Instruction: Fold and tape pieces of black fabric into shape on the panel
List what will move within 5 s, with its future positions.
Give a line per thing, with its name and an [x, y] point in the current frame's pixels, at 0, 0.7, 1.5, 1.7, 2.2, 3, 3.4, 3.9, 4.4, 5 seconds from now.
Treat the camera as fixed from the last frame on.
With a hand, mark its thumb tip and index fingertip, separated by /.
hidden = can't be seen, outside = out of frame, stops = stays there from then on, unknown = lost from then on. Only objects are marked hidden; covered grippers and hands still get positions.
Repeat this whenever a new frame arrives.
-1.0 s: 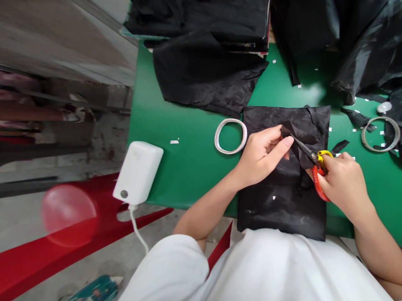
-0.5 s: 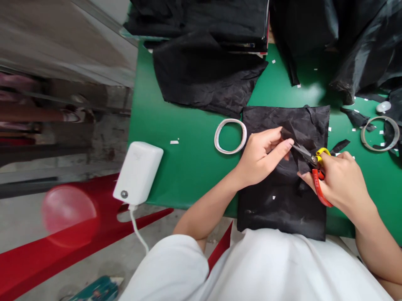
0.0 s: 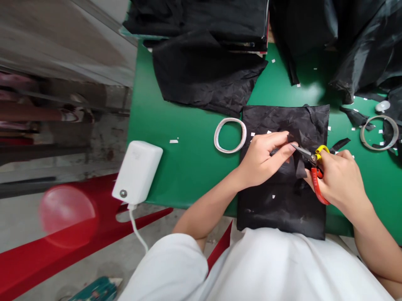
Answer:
red and yellow handled scissors: [317, 162] [317, 163] [318, 162] [320, 157] [312, 143] [307, 147] [297, 152] [306, 145] stops
white tape roll: [230, 135] [230, 135] [230, 135] [230, 135] [230, 135] [230, 135] [230, 135] [230, 135] [227, 131] [232, 126]
narrow black fabric strip: [293, 142] [294, 145] [284, 149] hidden hidden [213, 177] [238, 178] [236, 147] [237, 153] [237, 153]
left hand: [302, 145]/[287, 161] [304, 154]/[291, 165] [292, 146]/[283, 161] [278, 137]/[270, 152] [258, 117]/[259, 137] [251, 141]/[258, 140] [254, 149]/[266, 149] [245, 147]/[252, 138] [239, 141]/[237, 140] [235, 140]/[238, 126]
right hand: [306, 166]/[318, 171] [307, 163]/[318, 171] [305, 160]/[327, 178] [312, 156]/[329, 173] [314, 152]/[319, 143] [313, 155]/[316, 142] [288, 153]/[291, 145] [292, 148]/[291, 140] [294, 147]/[292, 139] [321, 154]/[316, 141]

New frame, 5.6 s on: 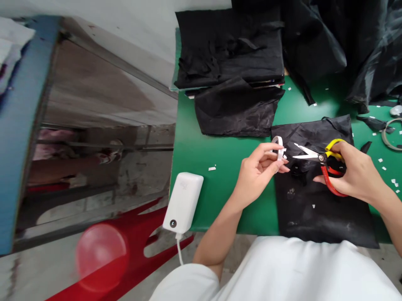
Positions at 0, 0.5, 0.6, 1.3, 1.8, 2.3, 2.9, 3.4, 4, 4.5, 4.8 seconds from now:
red and yellow handled scissors: [326, 161] [316, 164] [316, 164] [317, 164] [317, 164] [317, 163] [316, 164] [333, 151] [320, 164] [316, 165] [315, 165]
white tape roll: [278, 150] [280, 152] [279, 152] [280, 152] [280, 153] [281, 152] [279, 155] [268, 151] [279, 156] stops
left hand: [285, 163]/[282, 151] [287, 168]/[290, 156] [288, 168]/[290, 157] [288, 169]/[290, 158] [288, 169]/[291, 159] [288, 169]/[290, 162] [289, 169]/[287, 165] [281, 162]/[278, 161] [285, 167]/[282, 154] [287, 169]/[288, 159] [287, 170]/[290, 159]
right hand: [317, 173]/[328, 157] [316, 170]/[319, 159] [316, 169]/[320, 160] [318, 167]/[322, 162] [318, 167]/[325, 163] [320, 165]/[327, 163] [324, 163]/[328, 162] [334, 154]/[342, 149] [319, 168]/[326, 158] stops

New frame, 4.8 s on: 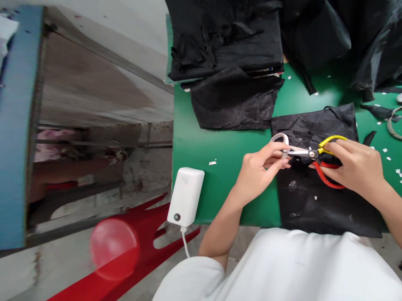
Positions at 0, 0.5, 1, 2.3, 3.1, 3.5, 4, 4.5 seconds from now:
red and yellow handled scissors: [317, 156] [317, 156] [317, 155] [342, 136] stops
white tape roll: [280, 147] [279, 148] [279, 148] [262, 149] stops
narrow black fabric strip: hidden hidden hidden [294, 153] [297, 154] [300, 156] [301, 159] [301, 159]
left hand: [288, 162]/[291, 151] [288, 163]/[292, 153] [289, 163]/[293, 155] [282, 151]/[284, 153] [294, 160]/[289, 161] [299, 161]/[287, 158] [303, 165]/[293, 164] [302, 166]/[292, 160]
right hand: [319, 158]/[326, 151] [320, 157]/[327, 153] [323, 155]/[329, 153] [306, 152]/[294, 150] [302, 154]/[306, 157] [304, 152]/[305, 155] [304, 153]/[306, 157] [304, 155]/[305, 161]

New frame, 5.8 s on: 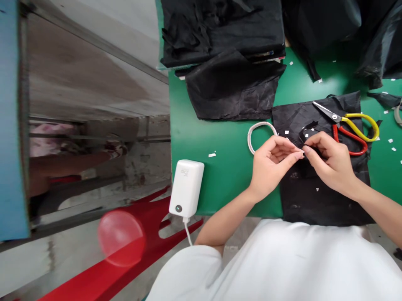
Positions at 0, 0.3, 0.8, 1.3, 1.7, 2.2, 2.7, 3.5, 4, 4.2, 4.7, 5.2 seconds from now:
left hand: [305, 154]/[292, 150] [303, 151]/[287, 147] [304, 151]/[286, 146] [304, 151]/[287, 147] [305, 152]/[288, 145] [304, 151]/[298, 151] [299, 151]/[296, 149] [298, 152]/[301, 151] [298, 153]/[302, 156] [299, 154]/[301, 158] [288, 146]/[290, 152] [288, 146]/[291, 145]
right hand: [305, 149]/[307, 152] [303, 151]/[301, 151] [304, 150]/[298, 151] [304, 153]/[294, 154] [304, 159]/[295, 161] [301, 154]/[300, 156] [302, 152]/[303, 157] [304, 153]/[299, 155] [304, 154]/[302, 158] [305, 154]/[303, 159] [305, 151]/[305, 156] [304, 150]/[304, 154]

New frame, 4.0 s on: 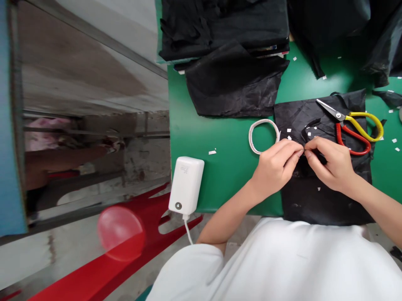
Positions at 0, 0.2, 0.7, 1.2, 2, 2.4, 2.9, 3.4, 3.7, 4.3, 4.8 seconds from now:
left hand: [301, 152]/[305, 154] [302, 152]/[304, 156] [290, 145]/[293, 150] [290, 145]/[293, 144] [299, 147]/[299, 151] [299, 142]/[291, 145] [298, 140]/[289, 142] [303, 149]/[297, 149] [301, 150]/[299, 151] [304, 147]/[298, 150] [304, 146]/[298, 149]
right hand: [308, 152]/[305, 156] [308, 152]/[306, 157] [308, 149]/[308, 155] [307, 148]/[307, 153] [305, 150]/[301, 152] [310, 157]/[298, 159] [304, 164]/[295, 167] [305, 159]/[310, 166] [302, 156]/[314, 166] [306, 151]/[308, 157] [307, 151]/[308, 155]

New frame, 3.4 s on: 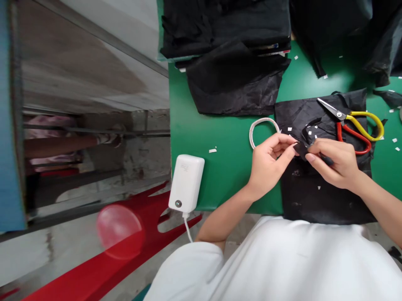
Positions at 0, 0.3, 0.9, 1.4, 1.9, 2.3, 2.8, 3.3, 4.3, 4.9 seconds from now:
white tape roll: [264, 135] [264, 135] [264, 135] [264, 135] [264, 135] [264, 135] [264, 135] [264, 135] [264, 133] [270, 125]
left hand: [304, 148]/[298, 147] [302, 148]/[300, 149] [305, 145]/[298, 148] [305, 144]/[299, 147] [310, 149]/[302, 148] [311, 150]/[304, 151] [315, 156]/[305, 153] [306, 147]/[302, 153] [276, 146]/[281, 130] [278, 137]/[281, 120]
right hand: [306, 157]/[311, 164] [302, 154]/[314, 164] [307, 149]/[309, 155] [308, 149]/[309, 154] [304, 147]/[310, 155] [306, 148]/[312, 156] [307, 148]/[314, 155] [304, 150]/[310, 155] [312, 143]/[314, 144] [336, 131]/[336, 122]

